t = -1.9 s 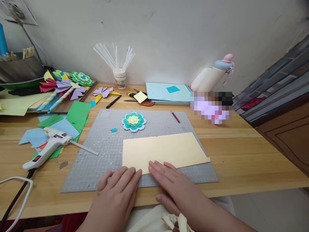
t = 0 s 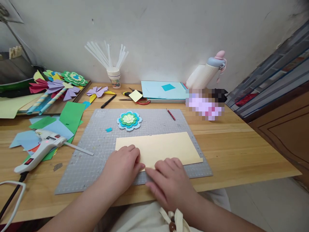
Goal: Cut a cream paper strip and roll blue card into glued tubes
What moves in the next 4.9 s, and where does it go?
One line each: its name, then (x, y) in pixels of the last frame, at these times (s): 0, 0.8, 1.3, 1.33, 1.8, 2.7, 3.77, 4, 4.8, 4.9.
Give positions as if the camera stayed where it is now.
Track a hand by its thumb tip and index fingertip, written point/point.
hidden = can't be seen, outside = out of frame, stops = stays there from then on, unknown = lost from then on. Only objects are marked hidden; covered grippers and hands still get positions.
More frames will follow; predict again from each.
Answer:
left hand: (141, 163)/(137, 165) (142, 162)/(137, 163) (142, 163)/(137, 164) (142, 163)/(137, 164) (138, 163)/(136, 166) (129, 167)/(126, 164) (130, 166)/(124, 165) (130, 165)/(125, 164) (144, 169)/(144, 172) (146, 169)/(146, 171)
right hand: (150, 178)/(148, 171) (183, 174)/(172, 167) (211, 167)/(201, 163) (212, 167)/(202, 163) (165, 190)/(151, 180) (130, 203)/(127, 196) (180, 179)/(168, 172) (200, 175)/(193, 173) (179, 165)/(172, 163) (180, 165)/(173, 164)

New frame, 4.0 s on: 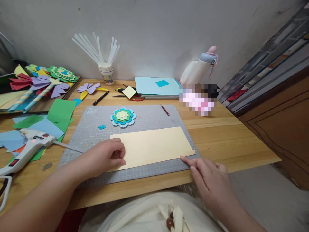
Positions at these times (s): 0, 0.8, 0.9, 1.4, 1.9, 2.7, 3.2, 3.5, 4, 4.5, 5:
large cream paper sheet: (150, 146) (148, 145) (149, 145) (161, 155) (148, 161) (148, 162) (150, 162) (149, 161) (150, 161) (145, 162) (143, 163)
left hand: (124, 161)/(118, 161) (138, 165)/(138, 167) (140, 164)/(140, 167) (135, 159)/(141, 154) (137, 153)/(145, 147) (134, 153)/(143, 147) (133, 152)/(142, 146) (132, 153)/(142, 146) (137, 151)/(149, 145) (133, 146)/(144, 144) (109, 147)/(126, 146)
right hand: (192, 167)/(186, 165) (173, 158)/(166, 157) (173, 158)/(167, 158) (199, 142)/(192, 140) (162, 142)/(157, 142) (157, 145)/(150, 144) (178, 143)/(168, 141) (191, 142)/(179, 140) (185, 143)/(174, 138) (163, 154)/(157, 144) (163, 154)/(156, 145)

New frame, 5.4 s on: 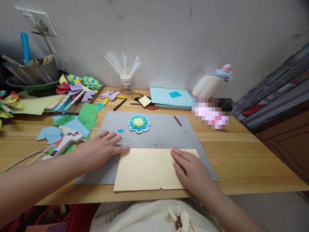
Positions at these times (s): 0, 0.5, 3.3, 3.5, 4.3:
large cream paper sheet: (157, 168) (157, 168) (157, 147) (157, 147) (200, 95)
left hand: (110, 148)/(129, 150) (99, 151)/(120, 152) unknown
right hand: (176, 163)/(170, 152) (176, 163)/(170, 153) (174, 161)/(175, 165) (175, 161)/(175, 166) (193, 177)/(188, 165)

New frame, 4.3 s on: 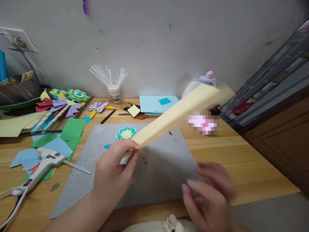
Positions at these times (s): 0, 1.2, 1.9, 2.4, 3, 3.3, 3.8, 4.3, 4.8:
large cream paper sheet: (179, 113) (140, 165) (141, 161) stops
right hand: (180, 199)/(173, 187) (178, 174)/(164, 169) (171, 171)/(158, 165) (158, 179)/(151, 176) (156, 177)/(158, 181) (161, 170)/(166, 175) (151, 194)/(148, 178) (183, 187)/(174, 174) (196, 180)/(188, 172)

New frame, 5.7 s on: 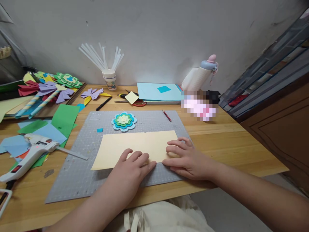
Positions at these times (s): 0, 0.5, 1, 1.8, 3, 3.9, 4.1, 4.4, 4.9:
left hand: (144, 172)/(157, 165) (141, 171)/(156, 165) (145, 174)/(154, 166) (131, 178)/(145, 169) (84, 188)/(108, 177) (97, 172)/(99, 172) (109, 172)/(107, 177) (110, 173)/(114, 177) (111, 172)/(114, 176)
right hand: (172, 166)/(164, 165) (198, 163)/(185, 160) (179, 171)/(167, 161) (178, 169)/(166, 162) (177, 170)/(167, 163) (157, 164)/(151, 160) (138, 169)/(131, 164) (126, 184)/(119, 181) (142, 176)/(136, 173)

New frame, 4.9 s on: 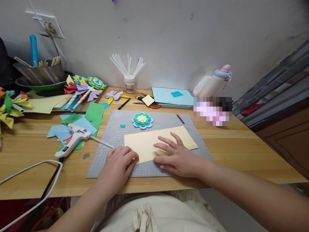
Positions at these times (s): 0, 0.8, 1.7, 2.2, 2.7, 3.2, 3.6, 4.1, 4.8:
large cream paper sheet: (158, 143) (158, 143) (160, 147) (155, 148) (150, 146) stops
small pale yellow paper square: (148, 100) (148, 100) (148, 100) (148, 100) (147, 100) (140, 105) (137, 113) stops
black and yellow utility knife: (141, 99) (141, 99) (141, 99) (141, 99) (141, 99) (141, 99) (144, 100) (151, 84) (220, 145)
left hand: (136, 159)/(137, 163) (134, 159)/(137, 162) (143, 163)/(145, 167) (137, 161)/(143, 162) (136, 160)/(139, 162) (134, 161)/(138, 162) stops
right hand: (162, 166)/(156, 163) (206, 152)/(198, 150) (190, 157)/(188, 160) (186, 159)/(184, 162) (154, 106)/(152, 98) (140, 100)/(139, 96) (145, 100)/(146, 97) (149, 86)/(147, 86) (223, 144)/(218, 148)

